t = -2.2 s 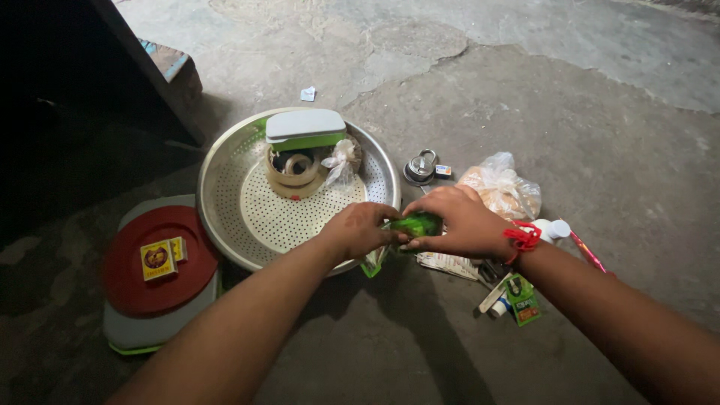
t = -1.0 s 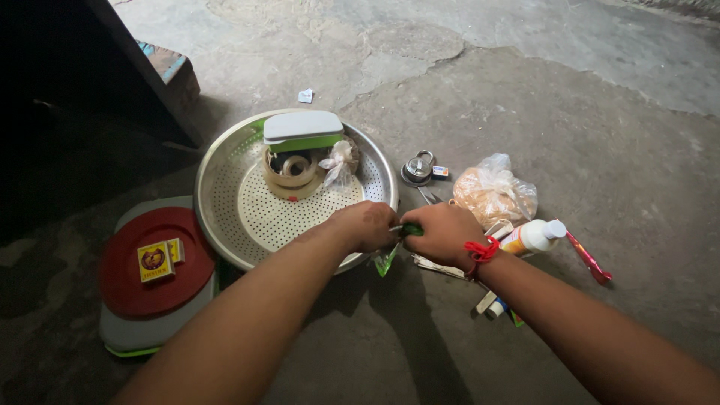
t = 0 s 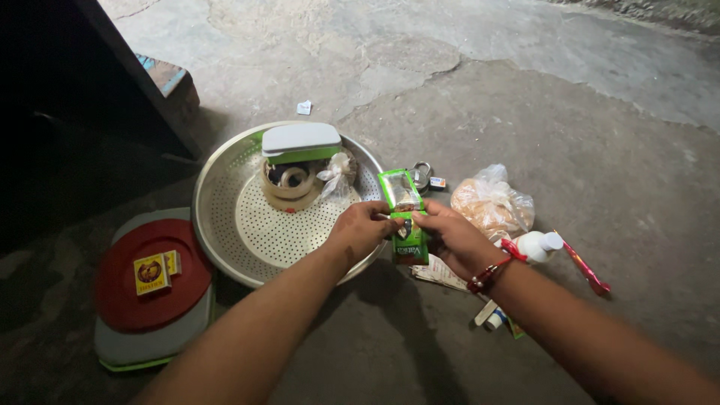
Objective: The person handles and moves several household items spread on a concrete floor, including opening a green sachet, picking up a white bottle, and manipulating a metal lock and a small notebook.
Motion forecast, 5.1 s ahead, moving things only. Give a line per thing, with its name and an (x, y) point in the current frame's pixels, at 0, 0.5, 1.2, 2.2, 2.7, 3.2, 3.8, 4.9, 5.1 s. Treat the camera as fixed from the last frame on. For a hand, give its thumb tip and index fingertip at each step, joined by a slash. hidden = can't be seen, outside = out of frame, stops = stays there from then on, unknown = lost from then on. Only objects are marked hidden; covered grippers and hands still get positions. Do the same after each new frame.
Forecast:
strip of green sachets: (406, 219) (401, 223) (406, 228) (397, 212) (231, 157) (231, 146) (234, 149) (241, 159) (241, 159)
left hand: (401, 225)/(397, 215) (399, 224)/(399, 213) (393, 207)/(399, 203) (397, 217)/(391, 229) (266, 178)/(238, 173) (259, 175)/(231, 161) (264, 183)/(236, 164) (301, 162)/(276, 132) (324, 173)/(308, 146)
right hand: (417, 215)/(402, 210) (413, 225)/(405, 209) (418, 214)/(414, 209) (420, 210)/(404, 202) (399, 214)/(384, 186) (394, 207)/(385, 187) (394, 201)/(386, 188) (475, 198)/(471, 193) (502, 207)/(496, 195)

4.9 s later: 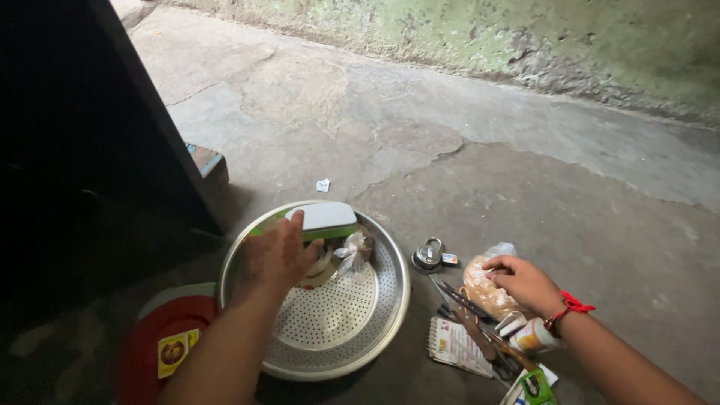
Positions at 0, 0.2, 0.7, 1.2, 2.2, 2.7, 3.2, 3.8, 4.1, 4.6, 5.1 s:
white bottle with orange label: (536, 335) (536, 335) (536, 335) (552, 334) (435, 289) (435, 296) (426, 291) (445, 206) (438, 195) (406, 246) (411, 249)
small white bottle cap: hidden hidden hidden hidden (469, 274) hidden hidden (473, 197) (461, 209) (440, 231) (444, 238)
left hand: (320, 243)/(298, 214) (343, 255)/(328, 229) (374, 282)/(379, 274) (363, 292)/(364, 293) (414, 321)/(407, 279) (416, 330)/(409, 289) (403, 308)/(396, 277) (413, 245)/(407, 210) (411, 242)/(417, 220) (388, 289)/(390, 256) (391, 290)/(392, 239)
right hand: (488, 276)/(483, 271) (515, 286)/(508, 273) (528, 314)/(543, 306) (546, 327)/(556, 320) (450, 266)/(438, 270) (454, 266)/(458, 275) (454, 254)/(454, 276) (471, 155)/(469, 197) (464, 139)/(457, 175) (429, 231)/(425, 227) (439, 243)/(438, 234)

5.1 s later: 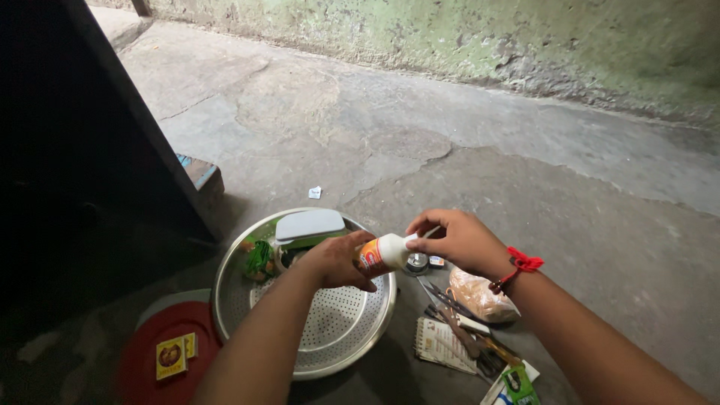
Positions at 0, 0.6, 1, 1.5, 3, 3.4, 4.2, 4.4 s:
left hand: (370, 293)/(372, 244) (374, 295)/(382, 247) (375, 298)/(386, 250) (379, 297)/(385, 247) (359, 283)/(376, 237) (379, 270)/(390, 233) (373, 285)/(380, 247) (375, 291)/(380, 249)
right hand: (413, 248)/(413, 239) (418, 253)/(418, 240) (419, 257)/(409, 243) (415, 257)/(413, 240) (420, 254)/(408, 229) (419, 265)/(407, 241) stops

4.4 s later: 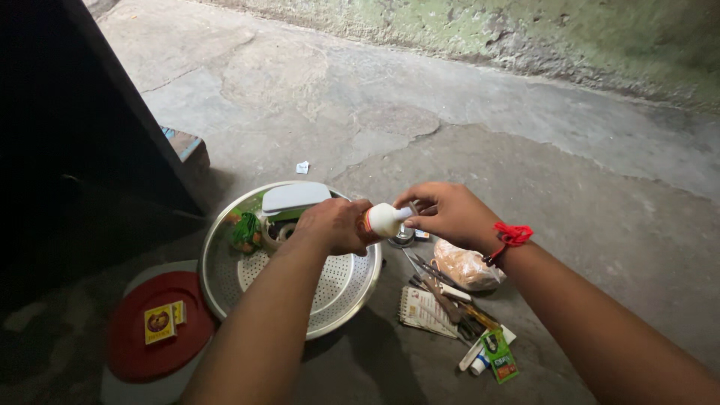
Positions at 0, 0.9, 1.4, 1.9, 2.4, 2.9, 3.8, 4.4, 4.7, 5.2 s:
white bottle with orange label: (379, 220) (380, 230) (378, 234) (371, 239) (361, 245) (352, 249) (342, 258) (347, 245) (339, 236) (335, 237)
small white bottle cap: (405, 213) (407, 219) (404, 222) (397, 226) hidden hidden hidden hidden (365, 227) (358, 231)
left hand: (364, 255)/(370, 216) (369, 268)/(371, 227) (369, 273)/(372, 233) (362, 279)/(374, 241) (345, 283)/(365, 249) (332, 275)/(363, 248) (315, 277)/(356, 257) (324, 277)/(352, 243) (322, 269)/(348, 239) (317, 269)/(337, 236)
right hand: (409, 227)/(399, 206) (413, 233)/(400, 214) (407, 234)/(399, 214) (403, 239)/(389, 225) (391, 249)/(381, 245) (391, 265)/(374, 259) (375, 292)/(356, 275) (359, 235)/(379, 233) (368, 237)/(367, 219) (356, 240)/(374, 232)

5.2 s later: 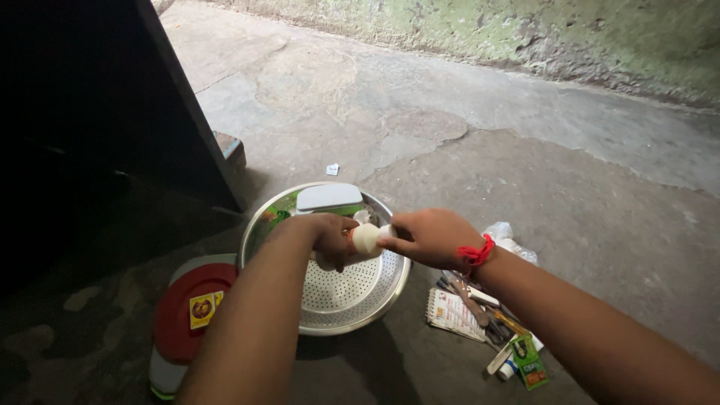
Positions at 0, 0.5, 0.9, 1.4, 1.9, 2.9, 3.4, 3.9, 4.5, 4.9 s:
white bottle with orange label: (362, 240) (382, 228) (381, 208) (388, 231) (371, 239) stops
small white bottle cap: (386, 234) (399, 227) (408, 223) (417, 218) (379, 221) stops
red henna cone: hidden hidden (578, 302) (578, 302) (578, 302) (578, 302) (578, 302) (587, 292) (577, 232) (461, 183)
left hand: (343, 270)/(363, 239) (375, 260)/(386, 233) (368, 233)/(374, 201) (323, 258)/(318, 220) (323, 260)/(323, 235) (350, 248)/(348, 227) (422, 192)/(416, 189) (437, 220)/(429, 218) (442, 225)/(436, 222) (447, 199)/(438, 191)
right hand: (383, 243)/(400, 237) (399, 217)/(411, 221) (402, 196)/(410, 216) (407, 216)/(421, 223) (370, 230)/(381, 222) (502, 260)/(499, 251) (583, 308)/(578, 300) (587, 336)/(598, 325) (556, 262)/(560, 252) (449, 215)/(439, 207)

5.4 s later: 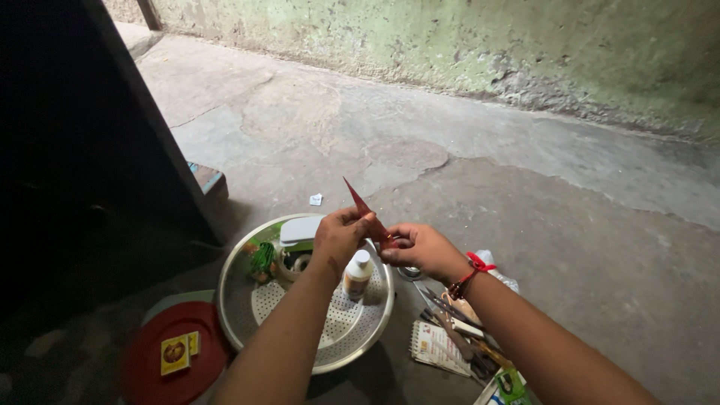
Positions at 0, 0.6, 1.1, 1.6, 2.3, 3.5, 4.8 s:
red henna cone: (368, 216) (372, 231) (352, 221) (329, 226) (274, 277) (256, 280) hidden
left hand: (371, 216)/(376, 220) (369, 217)/(366, 232) (355, 219)/(358, 217) (332, 198)/(335, 203) (278, 255)/(280, 252) (251, 272)/(258, 247) (258, 264)/(268, 250)
right hand: (386, 254)/(378, 240) (393, 253)/(389, 239) (363, 259)/(360, 248) (339, 253)/(336, 251) (292, 296)/(289, 295) (289, 322)/(288, 322) (431, 263)/(430, 253)

